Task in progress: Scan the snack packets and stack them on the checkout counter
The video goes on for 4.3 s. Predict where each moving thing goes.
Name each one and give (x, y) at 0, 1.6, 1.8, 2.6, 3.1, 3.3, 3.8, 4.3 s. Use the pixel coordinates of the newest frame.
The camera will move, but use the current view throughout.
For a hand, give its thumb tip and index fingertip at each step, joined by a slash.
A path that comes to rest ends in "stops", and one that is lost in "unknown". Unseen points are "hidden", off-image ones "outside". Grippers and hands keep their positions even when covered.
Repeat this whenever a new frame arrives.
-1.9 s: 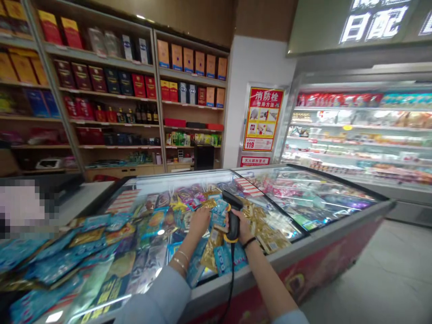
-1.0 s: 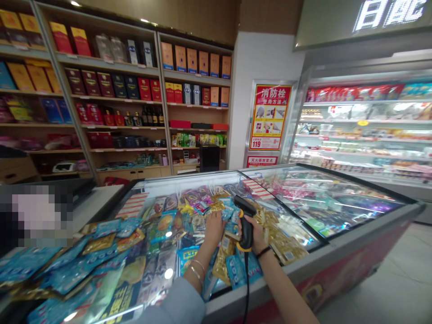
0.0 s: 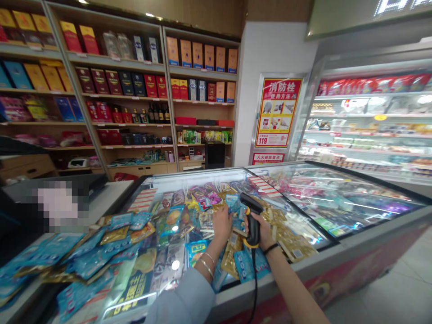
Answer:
black and yellow barcode scanner: (253, 219) (226, 207) (224, 209) (228, 209) (156, 226) (128, 235) (119, 240) (119, 244)
blue snack packet: (232, 204) (188, 188) (188, 188) (188, 191) (64, 227) (25, 246) (17, 262) (28, 257)
left hand: (231, 211)/(229, 208) (189, 198)/(191, 196) (189, 198)/(191, 196) (191, 198)/(192, 197) (91, 227)/(97, 229) (56, 242)/(60, 247) (39, 259)/(21, 255) (45, 257)/(38, 250)
right hand: (250, 212)/(245, 213) (221, 205)/(222, 206) (219, 208)/(221, 210) (222, 208)/(221, 211) (148, 228)/(152, 227) (117, 235)/(125, 235) (111, 236)/(114, 246) (112, 240)/(114, 246)

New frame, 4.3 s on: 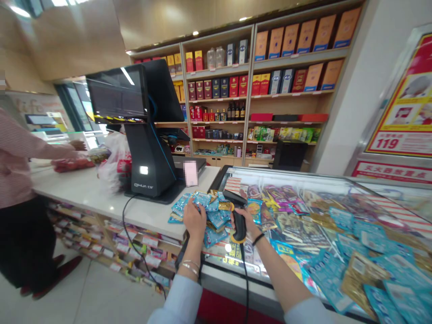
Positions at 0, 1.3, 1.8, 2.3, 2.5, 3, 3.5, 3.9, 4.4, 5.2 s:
black and yellow barcode scanner: (238, 214) (373, 224) (391, 241) stops
gold snack packet: hidden hidden hidden hidden (305, 223) (305, 223) (309, 225) (311, 227) (314, 223) (309, 205)
left hand: (199, 204)/(194, 198) (296, 205)/(284, 194) (305, 223)/(299, 212) (306, 230)/(304, 220) (306, 228)/(300, 216) (305, 225)/(300, 215) (308, 225)/(304, 220) (312, 227)/(306, 223) (307, 232)/(298, 219) (301, 208)/(294, 203)
right hand: (235, 209)/(233, 214) (374, 219)/(359, 215) (390, 235)/(374, 231) (387, 234)/(371, 231) (388, 235)/(377, 237) (387, 234)/(372, 231) (386, 235)/(371, 231) (386, 234)/(371, 231) (388, 234)/(373, 232) (390, 234)/(373, 231)

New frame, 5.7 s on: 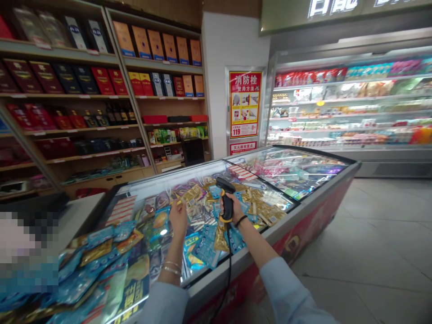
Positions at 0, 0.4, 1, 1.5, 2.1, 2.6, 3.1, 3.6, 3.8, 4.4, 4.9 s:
black and yellow barcode scanner: (227, 198) (213, 193) (200, 202) (200, 205) (201, 204) (158, 234) (99, 259) (112, 249) (113, 248) (139, 234) (222, 206)
gold snack packet: (191, 195) (161, 180) (152, 191) (152, 193) (149, 201) (45, 251) (9, 294) (32, 274) (47, 261) hidden hidden
left hand: (185, 202)/(182, 199) (153, 189)/(149, 188) (145, 200)/(141, 198) (146, 201)/(142, 200) (147, 205)/(146, 205) (32, 264)/(13, 266) outside (58, 272)/(55, 261) (62, 270)/(54, 261) (62, 265)/(42, 258) (180, 213)/(175, 204)
right hand: (226, 193)/(222, 197) (207, 194)/(206, 194) (194, 204)/(196, 204) (195, 206)/(196, 205) (198, 204)/(196, 205) (152, 233)/(151, 234) (91, 256)/(95, 265) (104, 247)/(105, 259) (105, 245)/(105, 255) (137, 227)/(133, 236) (222, 202)/(216, 202)

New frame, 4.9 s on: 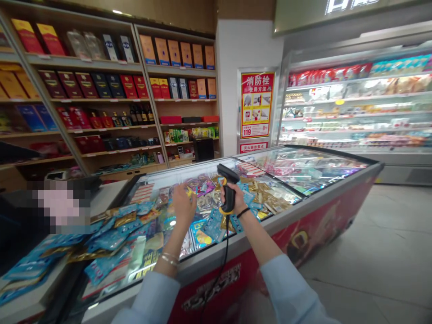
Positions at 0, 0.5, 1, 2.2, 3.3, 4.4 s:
black and yellow barcode scanner: (229, 188) (250, 191) (249, 191) (223, 185) (224, 184) (138, 217)
blue snack packet: hidden (227, 197) (228, 193) (183, 178) hidden (52, 246)
left hand: (192, 193)/(188, 185) (228, 201)/(221, 199) (227, 196)/(223, 193) (184, 185)/(181, 180) unknown
right hand: (228, 184)/(224, 184) (250, 189)/(245, 189) (250, 188)/(245, 189) (220, 183)/(218, 185) (223, 181)/(220, 183) (134, 212)/(130, 217)

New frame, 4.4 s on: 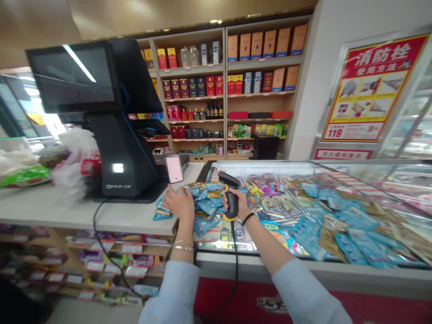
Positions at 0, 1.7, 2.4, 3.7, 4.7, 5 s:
black and yellow barcode scanner: (231, 194) (317, 177) (359, 196) (352, 201) stops
blue snack packet: hidden hidden (311, 210) (287, 181) (287, 175) (285, 178)
left hand: (185, 189)/(184, 190) (244, 174)/(229, 163) (312, 217)/(303, 209) (283, 183)/(276, 171) (282, 180)/(274, 169) (280, 181)/(278, 175)
right hand: (229, 189)/(224, 192) (319, 169)/(304, 168) (362, 190)/(347, 187) (350, 194)/(339, 195) (351, 197)/(337, 196) (354, 196)/(338, 194)

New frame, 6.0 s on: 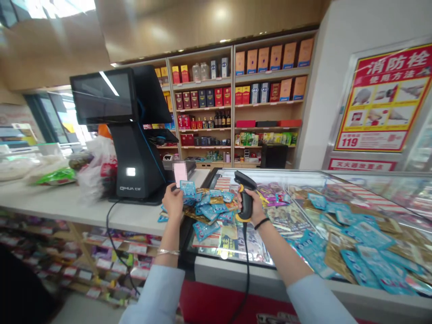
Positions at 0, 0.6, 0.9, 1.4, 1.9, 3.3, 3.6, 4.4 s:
black and yellow barcode scanner: (246, 194) (232, 203) (228, 206) (239, 199) (294, 194) (426, 237) (417, 234) (342, 208)
blue snack packet: (187, 189) (182, 196) hidden hidden hidden hidden hidden hidden
blue snack packet: hidden hidden hidden hidden hidden (339, 233) (320, 215) (280, 180)
left hand: (182, 191)/(177, 183) (176, 194)/(175, 196) (197, 187)/(191, 180) (208, 191)/(202, 181) (231, 183)/(226, 173) (350, 233)/(344, 228) unknown
right hand: (245, 190)/(241, 194) (230, 197)/(227, 202) (227, 198)/(224, 204) (238, 193)/(235, 197) (295, 184)/(286, 186) (428, 229)/(406, 226) (418, 227)/(397, 223) (337, 201)/(332, 203)

